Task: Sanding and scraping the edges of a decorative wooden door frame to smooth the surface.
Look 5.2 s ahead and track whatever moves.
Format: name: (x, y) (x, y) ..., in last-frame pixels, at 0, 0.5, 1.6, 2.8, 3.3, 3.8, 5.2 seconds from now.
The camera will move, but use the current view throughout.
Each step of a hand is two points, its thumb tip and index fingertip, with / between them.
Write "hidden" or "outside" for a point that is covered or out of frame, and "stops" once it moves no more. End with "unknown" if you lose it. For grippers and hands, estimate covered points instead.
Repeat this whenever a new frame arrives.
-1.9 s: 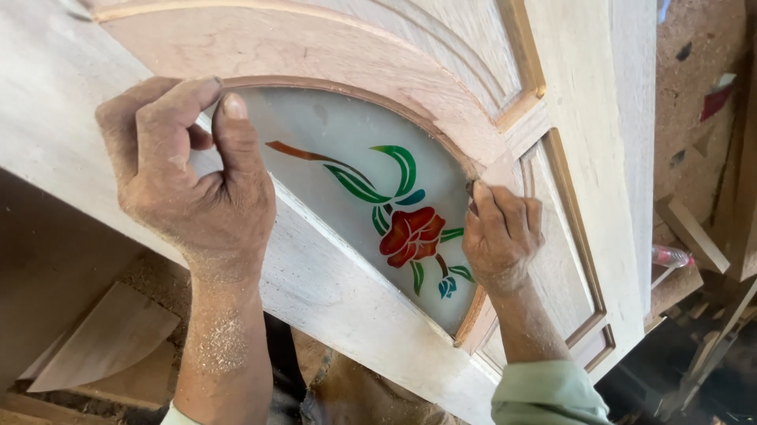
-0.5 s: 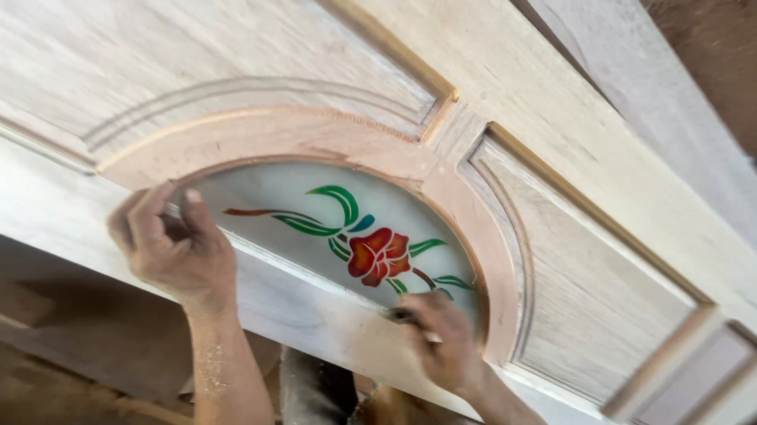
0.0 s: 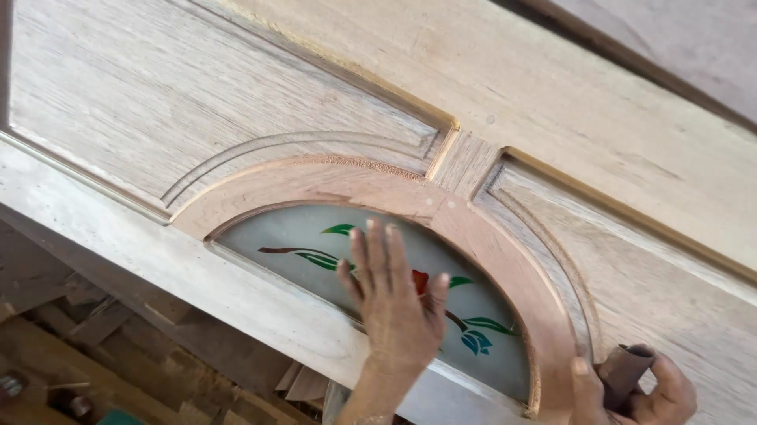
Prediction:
small dark roll of sandpaper: (623, 371) (621, 373) (318, 369) outside outside outside outside
left hand: (445, 279)/(388, 229) (518, 366)/(511, 317) (185, 262)/(177, 252) unknown
right hand: (586, 363)/(663, 370) (596, 380)/(639, 357) (310, 378)/(322, 353) outside outside outside outside

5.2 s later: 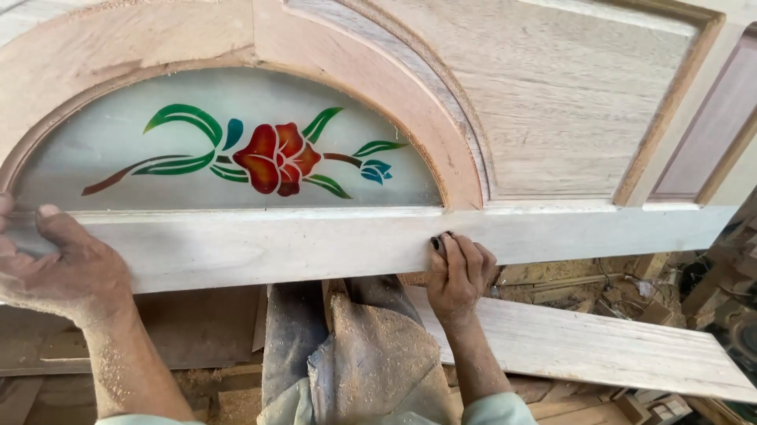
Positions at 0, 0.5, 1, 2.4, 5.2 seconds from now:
small dark roll of sandpaper: (439, 243) (494, 235) (459, 240) (475, 237) (446, 214)
right hand: (437, 256)/(446, 237) (478, 233)/(498, 220) (449, 245)/(457, 231) (460, 240)/(466, 232) (443, 222)/(448, 208)

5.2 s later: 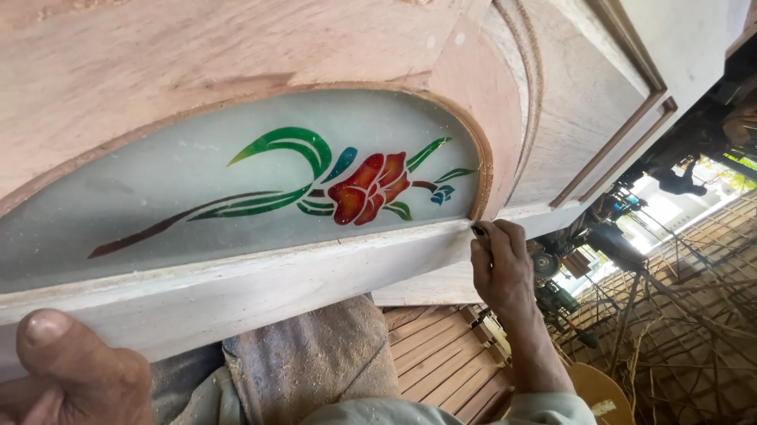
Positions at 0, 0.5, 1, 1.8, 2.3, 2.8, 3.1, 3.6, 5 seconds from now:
small dark roll of sandpaper: (479, 233) (479, 232) (476, 224) (479, 229) (480, 219) (484, 204) (486, 203) (482, 176) (410, 105)
right hand: (477, 241)/(480, 227) (478, 241)/(478, 223) (474, 235)/(481, 219) (477, 237)/(482, 223) (482, 227)/(489, 210) (488, 203)/(495, 188) (488, 206)/(495, 187) (486, 187)/(491, 158) (394, 115)/(399, 101)

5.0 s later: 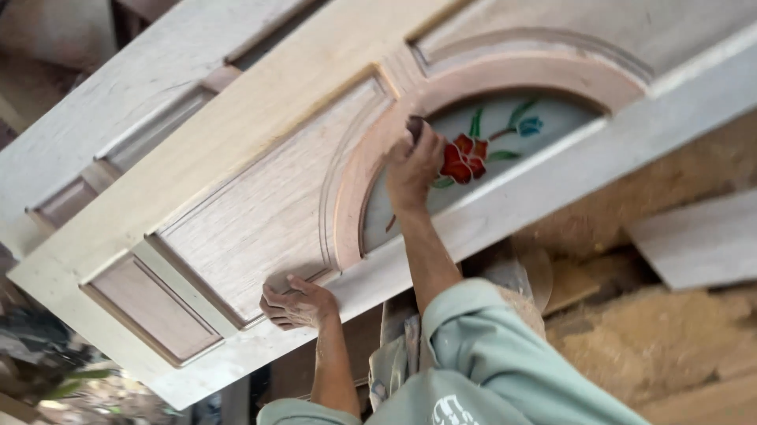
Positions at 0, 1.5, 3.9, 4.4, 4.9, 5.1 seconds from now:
small dark roll of sandpaper: (415, 126) (604, 72) outside outside outside outside
left hand: (288, 276)/(265, 284) (320, 136)/(287, 144) unknown
right hand: (405, 137)/(416, 127) (601, 84)/(610, 66) outside outside outside (589, 2)/outside

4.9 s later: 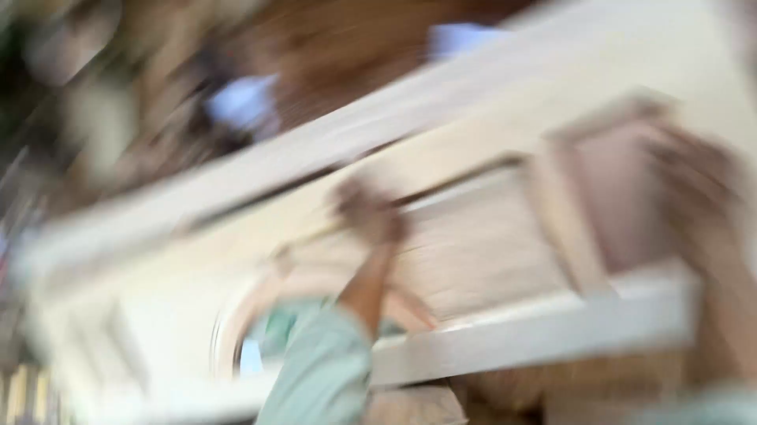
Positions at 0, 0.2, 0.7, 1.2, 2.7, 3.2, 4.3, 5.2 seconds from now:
small dark roll of sandpaper: (520, 221) (493, 228) (432, 244) hidden (133, 356) (101, 287) (178, 262) hidden
left hand: (384, 194)/(365, 182) (424, 182)/(394, 163) (334, 254)/(322, 229) (153, 371)/(136, 377) (113, 356)/(104, 355) (115, 354)/(101, 353) (90, 357)/(91, 356) (129, 360)/(111, 351)
right hand: (456, 198)/(459, 187) (446, 238)/(444, 227) (439, 257)/(437, 242) (272, 266)/(275, 261) (131, 365)/(137, 353) (102, 293)/(102, 284) (183, 268)/(177, 262) (91, 298)/(93, 294)

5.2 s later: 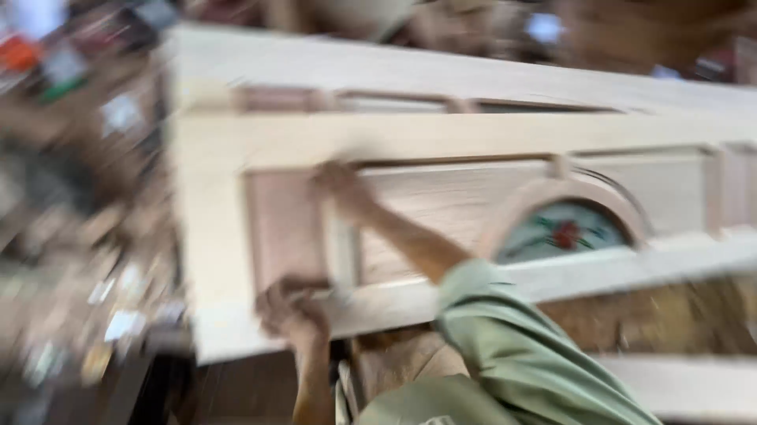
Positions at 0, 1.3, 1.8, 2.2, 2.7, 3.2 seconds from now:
small dark roll of sandpaper: hidden hidden hidden (448, 287) (533, 314) (583, 303)
left hand: (304, 292)/(272, 280) (202, 300)/(206, 301) unknown
right hand: (322, 186)/(314, 182) (251, 181)/(248, 172) (308, 181)/(308, 170) (428, 281)/(442, 277) (546, 306)/(538, 309) (608, 287)/(594, 279)

